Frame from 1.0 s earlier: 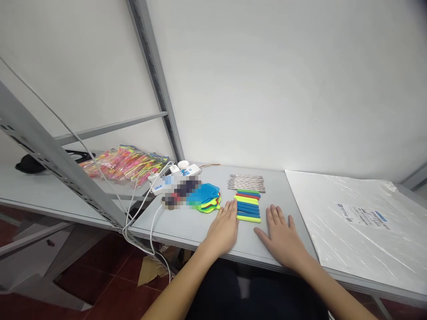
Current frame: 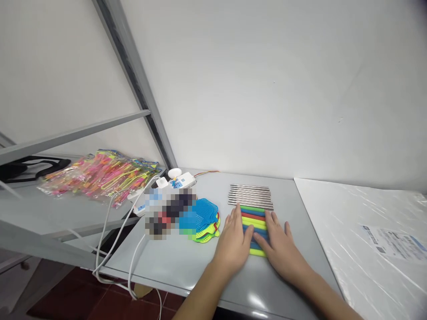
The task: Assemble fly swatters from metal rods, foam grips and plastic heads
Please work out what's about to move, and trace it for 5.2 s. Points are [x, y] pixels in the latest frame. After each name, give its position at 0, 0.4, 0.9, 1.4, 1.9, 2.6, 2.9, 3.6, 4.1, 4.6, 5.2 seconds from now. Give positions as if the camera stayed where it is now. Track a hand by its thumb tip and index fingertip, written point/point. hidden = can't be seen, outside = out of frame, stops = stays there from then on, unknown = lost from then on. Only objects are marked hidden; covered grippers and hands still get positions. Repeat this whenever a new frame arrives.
yellow foam grip: [257, 252] [257, 252] [257, 252] [257, 252] [257, 252] [255, 252] [256, 255] [252, 258] [252, 249] [262, 253] [246, 245]
telescopic metal rod: [250, 185] [250, 185] [250, 185] [250, 185] [250, 185] [248, 187] [250, 176] [329, 245] [336, 242] [320, 230] [280, 232]
left hand: [251, 226]/[241, 204] [250, 246]/[240, 216] [247, 250]/[241, 222] [244, 254]/[243, 234] [239, 254]/[245, 249] [238, 255]/[243, 250] [241, 255]/[245, 254] [263, 262]/[259, 257] [262, 257]/[265, 253] [268, 262]/[272, 262] [247, 249]/[251, 242]
right hand: [257, 232]/[264, 210] [265, 249]/[271, 224] [265, 253]/[272, 227] [265, 255]/[271, 226] [271, 220]/[268, 212] [244, 186]/[242, 182] [246, 175]/[247, 175] [332, 225]/[326, 249] [354, 224]/[339, 246] [348, 213]/[323, 246] [272, 234]/[279, 244]

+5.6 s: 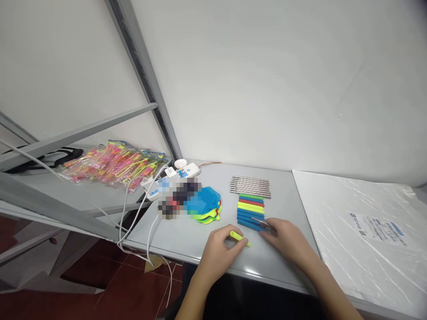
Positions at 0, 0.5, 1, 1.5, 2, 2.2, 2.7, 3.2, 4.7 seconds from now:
yellow foam grip: [239, 238] [257, 234] [256, 202] [252, 203] stops
telescopic metal rod: [266, 224] [290, 219] [296, 215] [292, 218] [259, 225] [263, 217] [263, 201] [251, 202] [173, 225]
blue foam grip: [252, 226] [272, 215] [277, 209] [272, 212] [247, 215] [235, 214] [242, 226] [240, 224] [179, 258]
left hand: [246, 240]/[245, 240] [259, 234]/[260, 231] [254, 201]/[256, 199] [256, 204]/[258, 199] [240, 214]/[248, 216] [234, 217]/[237, 218] [246, 227]/[252, 230] [242, 226]/[250, 227] [176, 234]/[184, 240]
right hand: [264, 230]/[267, 234] [282, 223]/[285, 226] [287, 219]/[288, 222] [282, 221]/[282, 223] [249, 234]/[263, 243] [254, 218]/[257, 227] [270, 182]/[264, 201] [241, 203]/[237, 207] [200, 215]/[197, 204]

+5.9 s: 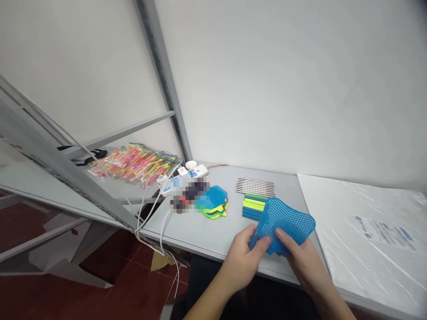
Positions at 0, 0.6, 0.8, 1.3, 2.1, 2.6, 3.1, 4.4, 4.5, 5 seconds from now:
telescopic metal rod: [235, 234] [310, 305] [311, 311] outside outside outside [327, 283] [369, 266] [381, 261] [349, 231]
blue foam grip: [254, 241] outside outside outside outside outside hidden hidden hidden hidden
blue plastic swatter head: [284, 225] [363, 275] [388, 285] [381, 286] [360, 291] [347, 278] [393, 259] outside outside outside
left hand: [269, 235]/[269, 240] outside/[312, 305] outside/[307, 313] outside outside [322, 319]/outside [316, 306]/outside [272, 297]/[263, 318] [260, 297]/[250, 315] [246, 281]/[241, 300]
right hand: [274, 233]/[274, 232] [365, 283]/[370, 294] [386, 291]/[378, 296] [383, 294]/[367, 296] [349, 293]/[348, 304] [322, 296]/[314, 296] [324, 276]/[308, 276] [381, 251]/[357, 256] [421, 239]/[388, 246] [326, 229]/[311, 235]

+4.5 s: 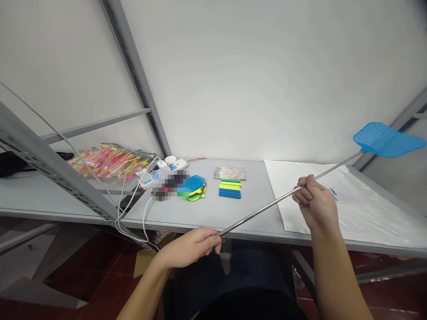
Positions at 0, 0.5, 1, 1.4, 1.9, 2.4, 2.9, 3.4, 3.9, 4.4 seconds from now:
telescopic metal rod: [293, 192] [272, 178] [265, 174] [266, 169] [256, 171] [240, 169] [282, 138] [273, 147] [258, 154] [249, 164]
blue foam grip: hidden hidden [190, 210] [200, 189] [202, 189] [183, 185] [232, 165] [244, 171] [235, 173] [230, 177]
blue plastic swatter head: [386, 140] [337, 122] hidden hidden hidden hidden [323, 103] [307, 110] [288, 123] [281, 139]
left hand: [224, 236]/[218, 255] [215, 231]/[213, 247] [198, 220]/[200, 228] [198, 197]/[200, 201] [205, 196]/[210, 204] [195, 183]/[200, 192] [226, 170]/[230, 176] [243, 185]/[244, 190] [233, 189]/[237, 194] [229, 195]/[232, 199]
right hand: [312, 175]/[301, 186] [267, 183]/[261, 191] [287, 169]/[282, 178] [295, 169]/[290, 173] [294, 169]/[289, 173] [284, 170]/[277, 174] [274, 157]/[264, 163] [263, 161]/[252, 165] [256, 159]/[243, 165] [283, 144]/[270, 147]

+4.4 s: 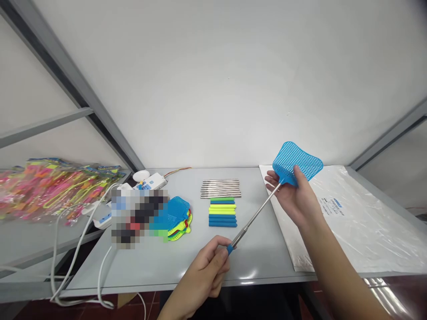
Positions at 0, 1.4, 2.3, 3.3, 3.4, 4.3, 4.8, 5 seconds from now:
telescopic metal rod: [256, 214] [262, 204] [264, 196] [263, 202] stops
blue foam grip: [228, 251] [260, 220] [267, 204] [273, 227] stops
blue plastic swatter head: [296, 164] [267, 175] [255, 180] stops
telescopic metal rod: [221, 180] [221, 180] [221, 180] [220, 181] [220, 180] [298, 213] [281, 218] [265, 214]
blue foam grip: [223, 225] [223, 225] [222, 223] [214, 233] [215, 233] [227, 229] [231, 240] [232, 239]
left hand: [225, 247]/[230, 248] [262, 232]/[267, 229] [233, 227]/[237, 228] [209, 228]/[214, 225] [210, 228]/[214, 223] [216, 239]/[217, 235] [241, 238]/[236, 237] [241, 238]/[237, 239]
right hand: [295, 165]/[276, 168] [255, 217]/[255, 227] [267, 206]/[267, 210] [216, 183]/[215, 178] [215, 182]/[214, 177] [289, 211]/[292, 213] [272, 212]/[275, 215] [255, 211]/[255, 216]

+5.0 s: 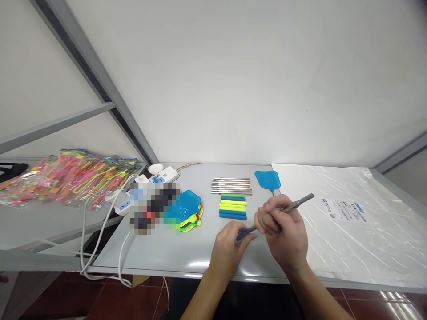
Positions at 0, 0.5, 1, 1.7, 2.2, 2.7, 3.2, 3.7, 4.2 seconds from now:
telescopic metal rod: [282, 212] [257, 210] [265, 203] [193, 217] [137, 247] [166, 229] [247, 221] [253, 226] [252, 241]
blue foam grip: [242, 235] [241, 237] [240, 239] [185, 265] [152, 280] [173, 262] [201, 257] [232, 251] hidden
blue plastic swatter head: [183, 206] [183, 206] [183, 206] [183, 206] [179, 213] [224, 193] [281, 187] [281, 190] [280, 197]
left hand: [252, 234]/[247, 234] [245, 232]/[252, 233] [247, 241]/[247, 251] [203, 247]/[212, 253] [150, 252]/[160, 255] [171, 242]/[185, 242] [240, 237]/[246, 235] [244, 240]/[248, 240] [246, 253]/[248, 266]
right hand: [271, 208]/[272, 213] [245, 213]/[240, 221] [256, 192]/[258, 220] [188, 218]/[184, 234] [180, 230]/[179, 217] [226, 208]/[233, 199] [273, 203]/[274, 198] [276, 206]/[276, 200] [276, 217]/[272, 210]

